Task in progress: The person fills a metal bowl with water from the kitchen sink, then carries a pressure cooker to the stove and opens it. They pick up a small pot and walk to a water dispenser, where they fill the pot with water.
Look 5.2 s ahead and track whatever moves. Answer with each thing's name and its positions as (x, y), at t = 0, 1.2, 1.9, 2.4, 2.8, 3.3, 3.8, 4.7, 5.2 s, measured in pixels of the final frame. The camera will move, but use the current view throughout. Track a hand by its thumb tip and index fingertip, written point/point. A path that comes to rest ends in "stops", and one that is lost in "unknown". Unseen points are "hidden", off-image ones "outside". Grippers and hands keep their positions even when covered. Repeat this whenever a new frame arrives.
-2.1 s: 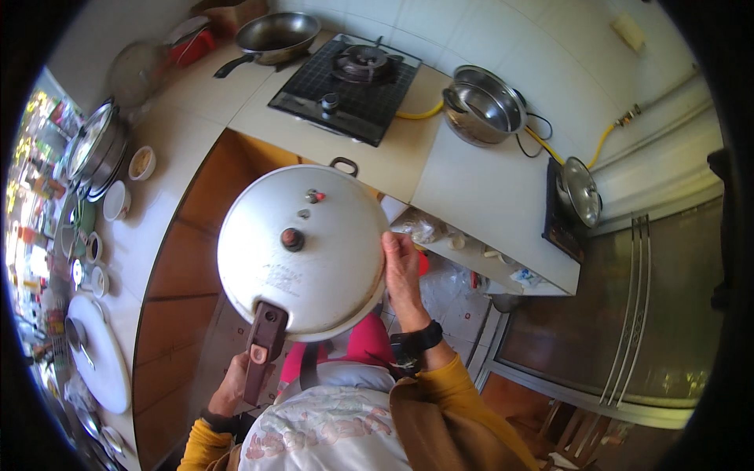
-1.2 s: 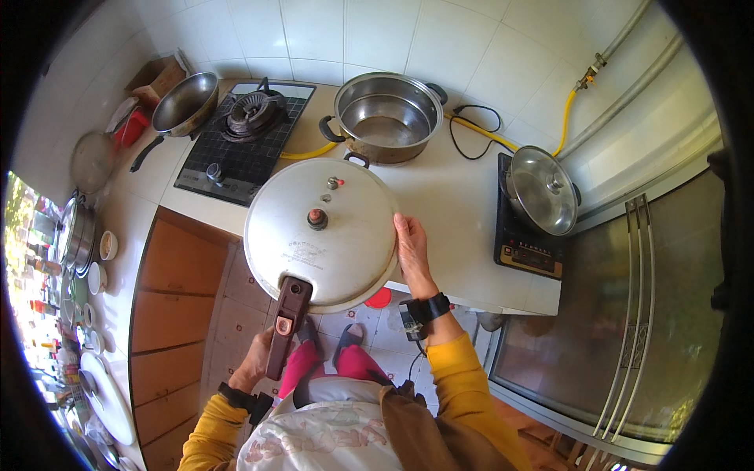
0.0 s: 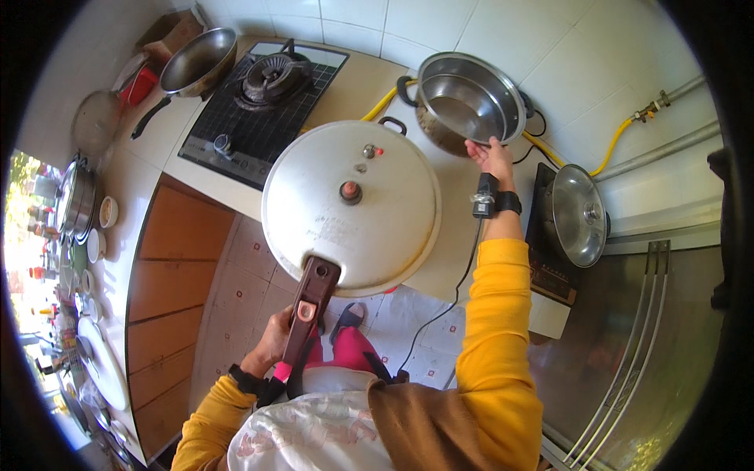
aluminium pressure cooker pot: (351, 214) (350, 208) (361, 201) (358, 199) (362, 198) (362, 197) (371, 204) (372, 189) (372, 188)
pressure cooker lid with brown handle: (351, 205) (342, 197) (348, 192) (349, 188) (354, 191) (356, 189) (360, 181) (470, 92) (473, 94)
steel pot with two black handles: (468, 104) (430, 108) stops
left hand: (316, 333)/(311, 316) (327, 294)/(333, 290) (337, 296)/(326, 297) (331, 296)/(327, 290) (340, 291)/(332, 288) (347, 290)/(337, 288) (339, 290)/(336, 279) (341, 289)/(335, 287) (333, 268)/(327, 259)
right hand: (493, 136)/(484, 136) (353, 326)/(361, 327) (365, 322)/(375, 326) (374, 319)/(386, 322) (368, 315)/(375, 317) (375, 313)/(383, 316) (407, 309)/(417, 314) (477, 166)/(481, 178) (496, 162)/(478, 168)

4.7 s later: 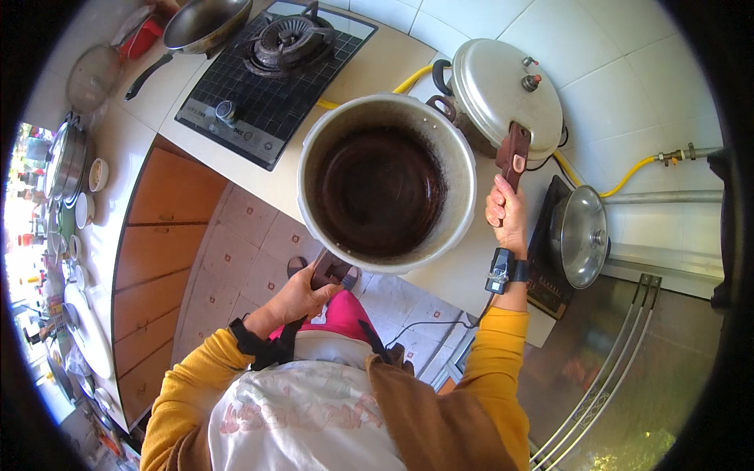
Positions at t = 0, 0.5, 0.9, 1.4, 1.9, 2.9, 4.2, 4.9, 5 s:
aluminium pressure cooker pot: (386, 184) (387, 183) (386, 182) (386, 182) (312, 249) (165, 390) (168, 438) (137, 443) (134, 442)
small steel saucepan with long handle: (71, 314) (71, 314) (71, 314) (71, 314) (71, 314) (71, 314) (72, 317) (70, 361) (70, 362)
left hand: (341, 287)/(334, 282) (337, 268)/(329, 251) (339, 229)/(343, 221) (333, 233)/(337, 234) (270, 301)/(281, 299) (195, 425)/(199, 421) (184, 453)/(187, 448) (161, 462)/(162, 458) (157, 462)/(158, 458)
right hand: (500, 177)/(500, 189) (518, 176)/(497, 175) (487, 235)/(471, 236) (455, 216)/(471, 196) (383, 283)/(407, 247) (146, 376)/(138, 360) (80, 323)/(84, 323) (84, 369)/(86, 366) (84, 370)/(85, 367)

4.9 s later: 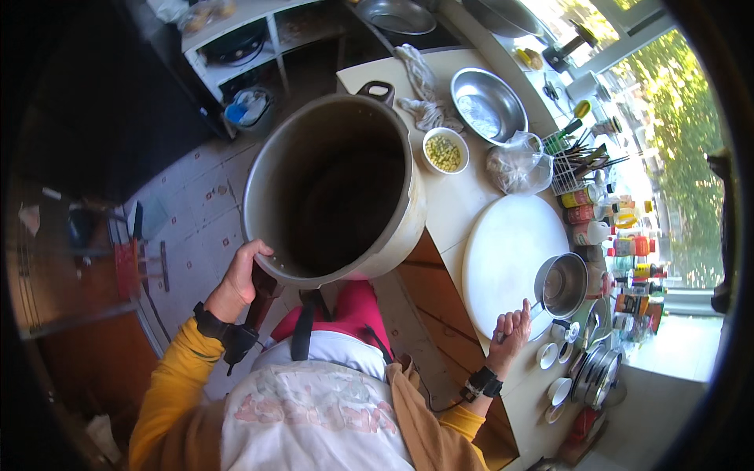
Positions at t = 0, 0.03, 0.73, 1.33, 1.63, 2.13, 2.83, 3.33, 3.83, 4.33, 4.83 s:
aluminium pressure cooker pot: (333, 191) (338, 180) (458, 71) (479, 18) (466, 6) (442, 15) (345, 48) (228, 146) (150, 280) (172, 378) (200, 423)
small steel saucepan with long handle: (562, 285) (563, 285) (590, 259) (575, 218) (574, 190) (570, 180) (552, 162) (427, 74) (171, 127) (105, 249) (98, 327)
left hand: (264, 251)/(273, 258) (267, 237)/(276, 244) (388, 87)/(390, 98) (418, 34)/(433, 46) (420, 21)/(442, 32) (401, 29)/(419, 42) (285, 60)/(296, 70) (198, 197)/(216, 197) (165, 319)/(171, 318) (191, 393)/(196, 384) (214, 436)/(216, 424)
right hand: (529, 307)/(526, 299) (530, 307)/(527, 299) (549, 274)/(548, 267) (530, 232)/(528, 236) (521, 209)/(520, 214) (510, 201)/(509, 204) (504, 191)/(501, 201) (410, 131)/(415, 141) (193, 167)/(207, 168) (129, 236)/(134, 227) (111, 314)/(114, 306)

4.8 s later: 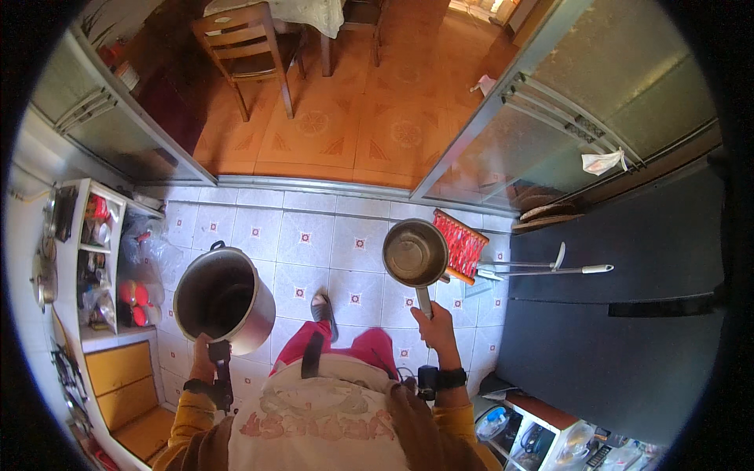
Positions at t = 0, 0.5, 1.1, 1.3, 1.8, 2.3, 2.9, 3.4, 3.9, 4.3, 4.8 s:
aluminium pressure cooker pot: (224, 300) (238, 182) (305, 72) (348, 49) (447, 52) (476, 93) (460, 134) (464, 140) (458, 148) (457, 154) (464, 137)
small steel saucepan with long handle: (415, 252) (408, 160) (437, 80) (451, 82) (487, 114) (504, 145) (486, 163) (470, 173) stops
left hand: (205, 331)/(219, 334) (213, 200)/(225, 207) (288, 67)/(289, 77) (333, 42)/(329, 47) (435, 35)/(429, 36) (471, 72)/(469, 74) (460, 110)/(463, 111) (460, 120)/(456, 119) (454, 127)/(451, 127) (453, 130)/(448, 131) (456, 121)/(451, 122)
right hand: (412, 311)/(419, 318) (406, 203)/(412, 213) (428, 101)/(429, 113) (435, 94)/(435, 104) (465, 112)/(460, 123) (481, 132)/(474, 136) (471, 151)/(466, 154) (457, 162)/(452, 167) stops

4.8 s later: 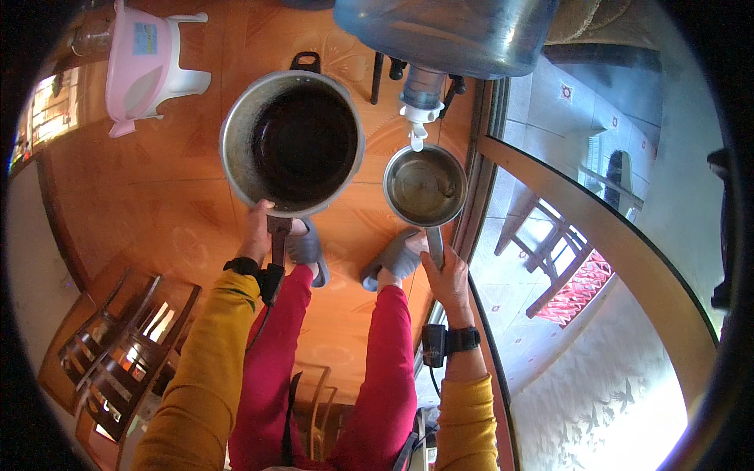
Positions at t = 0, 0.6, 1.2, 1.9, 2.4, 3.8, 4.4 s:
aluminium pressure cooker pot: (292, 144) (298, 149) (358, 176) (393, 164) stops
small steel saucepan with long handle: (425, 185) (416, 154) (465, 200) (406, 177) (419, 159) (397, 150) (399, 148)
left hand: (268, 201)/(272, 200) (281, 207)/(278, 198) (312, 220)/(309, 212) (347, 202)/(346, 195) (401, 174)/(429, 135) (400, 182)/(416, 144) (401, 183)/(415, 144)
right hand: (424, 254)/(435, 254) (413, 225)/(429, 230) (445, 265)/(452, 274) (409, 245)/(421, 246) (410, 224)/(422, 231) (401, 219)/(411, 219) (402, 217)/(415, 217)

